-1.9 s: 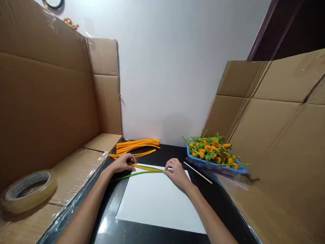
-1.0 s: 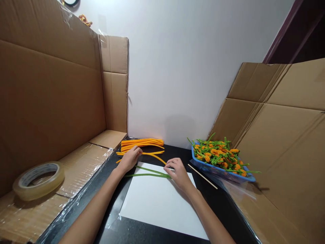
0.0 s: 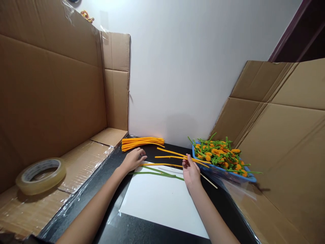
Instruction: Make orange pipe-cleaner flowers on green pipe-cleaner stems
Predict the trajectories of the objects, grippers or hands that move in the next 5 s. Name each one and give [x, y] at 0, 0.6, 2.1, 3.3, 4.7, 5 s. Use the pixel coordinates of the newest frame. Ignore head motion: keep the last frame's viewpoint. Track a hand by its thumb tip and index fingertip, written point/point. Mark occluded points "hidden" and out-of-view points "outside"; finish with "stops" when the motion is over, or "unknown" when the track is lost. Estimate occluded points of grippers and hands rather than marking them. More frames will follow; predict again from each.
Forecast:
pair of orange pipe cleaners: [184, 157] [185, 157] [155, 163] [186, 171] [178, 212] [173, 180]
single orange pipe cleaner: [158, 164] [153, 156] [139, 148] [142, 152] stops
left hand: [146, 156]/[145, 156] [146, 156]/[144, 157] [134, 149]/[139, 148] [144, 157]/[144, 157] [175, 170]/[173, 176] [159, 154]/[157, 160]
right hand: [187, 153]/[187, 155] [194, 152]/[191, 155] [154, 168]/[151, 170] [177, 167]/[177, 167] [165, 182]/[162, 195] [174, 183]/[172, 194]

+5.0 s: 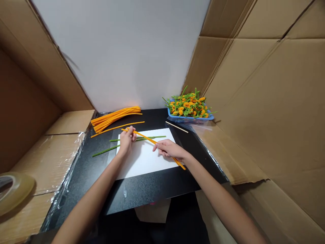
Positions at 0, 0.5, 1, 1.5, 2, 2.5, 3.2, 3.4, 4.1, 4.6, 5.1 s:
pair of orange pipe cleaners: [152, 142] [127, 118] [125, 175] [162, 158] [153, 133] [150, 133] [150, 134] stops
left hand: [135, 125]/[135, 130] [110, 121]/[112, 125] [144, 136]/[141, 140] [148, 133]/[148, 136] [146, 130]/[147, 135] [150, 135]/[148, 135] [151, 135]/[149, 134] [151, 135]/[149, 135] [150, 136]/[150, 136] [150, 137]/[151, 138] [149, 138]/[148, 136]
right hand: [154, 144]/[154, 152] [187, 134]/[188, 140] [145, 134]/[144, 135] [147, 139]/[146, 140] [155, 132]/[154, 131] [151, 135]/[151, 134] [150, 136]/[150, 135] [151, 136]/[150, 135] [151, 135]/[151, 136] [151, 135]/[150, 136] [150, 137]/[148, 137]

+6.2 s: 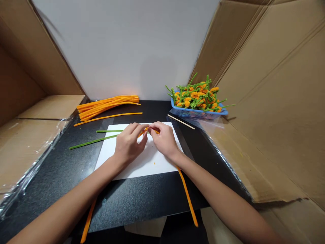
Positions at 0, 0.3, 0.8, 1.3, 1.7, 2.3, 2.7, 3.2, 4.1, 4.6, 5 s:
pair of orange pipe cleaners: [148, 129] [148, 130] [149, 131] [148, 131] [149, 131] [148, 135] [147, 134] [148, 134] [146, 133] [152, 137] [154, 138]
left hand: [145, 132]/[148, 128] [144, 131]/[148, 129] [145, 131]/[144, 132] [143, 132]/[144, 134] [143, 133]/[145, 132] [141, 135]/[146, 136] [139, 133]/[145, 135] [142, 134]/[146, 136] [145, 133]/[145, 136] [147, 136]/[148, 139] [148, 138]/[150, 140]
right hand: [150, 128]/[146, 131] [150, 128]/[146, 131] [149, 129]/[146, 133] [149, 131]/[147, 134] [149, 131]/[149, 134] [148, 136]/[149, 139] [148, 135]/[147, 135] [149, 137]/[151, 135] [147, 136]/[149, 141] [153, 139]/[153, 143] [154, 140]/[154, 145]

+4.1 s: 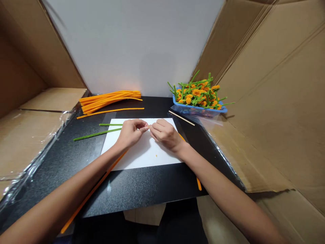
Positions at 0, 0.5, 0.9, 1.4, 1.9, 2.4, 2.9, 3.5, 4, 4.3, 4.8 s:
pair of orange pipe cleaners: [149, 127] [155, 130] [157, 131] [160, 138] [160, 138] [158, 136] [163, 135] [159, 136] [156, 146] [145, 137] [107, 132]
left hand: [148, 127]/[147, 130] [150, 129]/[150, 133] [151, 131]/[152, 133] [154, 136]/[157, 140] [155, 135]/[157, 141] [161, 136]/[155, 142] [165, 134]/[162, 141] [155, 136]/[155, 134] [152, 149]/[153, 154] [137, 136]/[140, 142] [120, 126]/[130, 124]
right hand: [150, 129]/[151, 135] [156, 133]/[156, 136] [157, 133]/[157, 138] [161, 139]/[162, 142] [160, 138]/[159, 143] [159, 140]/[162, 145] [166, 136]/[165, 139] [161, 139]/[160, 142] [159, 148]/[158, 149] [164, 140]/[161, 140] [187, 120]/[184, 118]

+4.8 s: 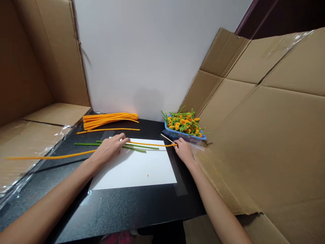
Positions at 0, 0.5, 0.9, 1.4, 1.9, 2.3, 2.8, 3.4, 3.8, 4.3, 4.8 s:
pair of orange pipe cleaners: [104, 148] [95, 150] [86, 148] [82, 139] stops
wooden stick: [171, 141] [172, 135] [172, 129] [147, 139] [150, 148] [149, 146] [147, 147] [149, 148] [146, 149] [148, 150] [148, 151]
left hand: [119, 144]/[127, 143] [125, 137]/[126, 138] [119, 135]/[117, 138] [140, 148]/[141, 139] [135, 143]/[136, 143] [138, 148]/[137, 149] [138, 149]/[141, 145] [139, 149]/[138, 144] [137, 146]/[139, 147] [138, 144]/[136, 146] [141, 146]/[139, 148]

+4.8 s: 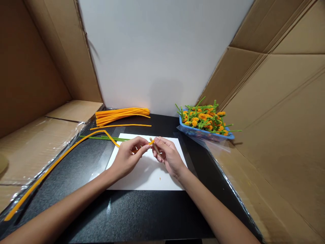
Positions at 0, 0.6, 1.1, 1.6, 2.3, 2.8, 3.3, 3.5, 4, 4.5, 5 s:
pair of orange pipe cleaners: [84, 138] [79, 134] [119, 171] [120, 178] [123, 175] [127, 174] [126, 176] [127, 176] [134, 171] [134, 172] [129, 177]
wooden stick: [159, 154] [169, 152] [173, 149] [163, 149] [156, 141] [153, 144] [155, 140] [157, 142] [158, 141] [159, 140] [157, 138]
left hand: [151, 146]/[149, 148] [147, 152]/[147, 158] [150, 153]/[151, 146] [145, 149]/[148, 151] [142, 148]/[145, 150] [143, 149]/[145, 149] [150, 145]/[147, 143] [151, 146]/[146, 143] [151, 147]/[146, 142] [151, 148]/[147, 144] [149, 144]/[146, 144]
right hand: [154, 137]/[153, 148] [148, 157]/[154, 161] [153, 146]/[156, 151] [149, 149]/[153, 155] [137, 157]/[144, 159] [149, 151]/[150, 152] [150, 143]/[149, 144] [151, 142]/[151, 144] [153, 142]/[151, 144] [152, 143]/[151, 145] [150, 146]/[147, 144]

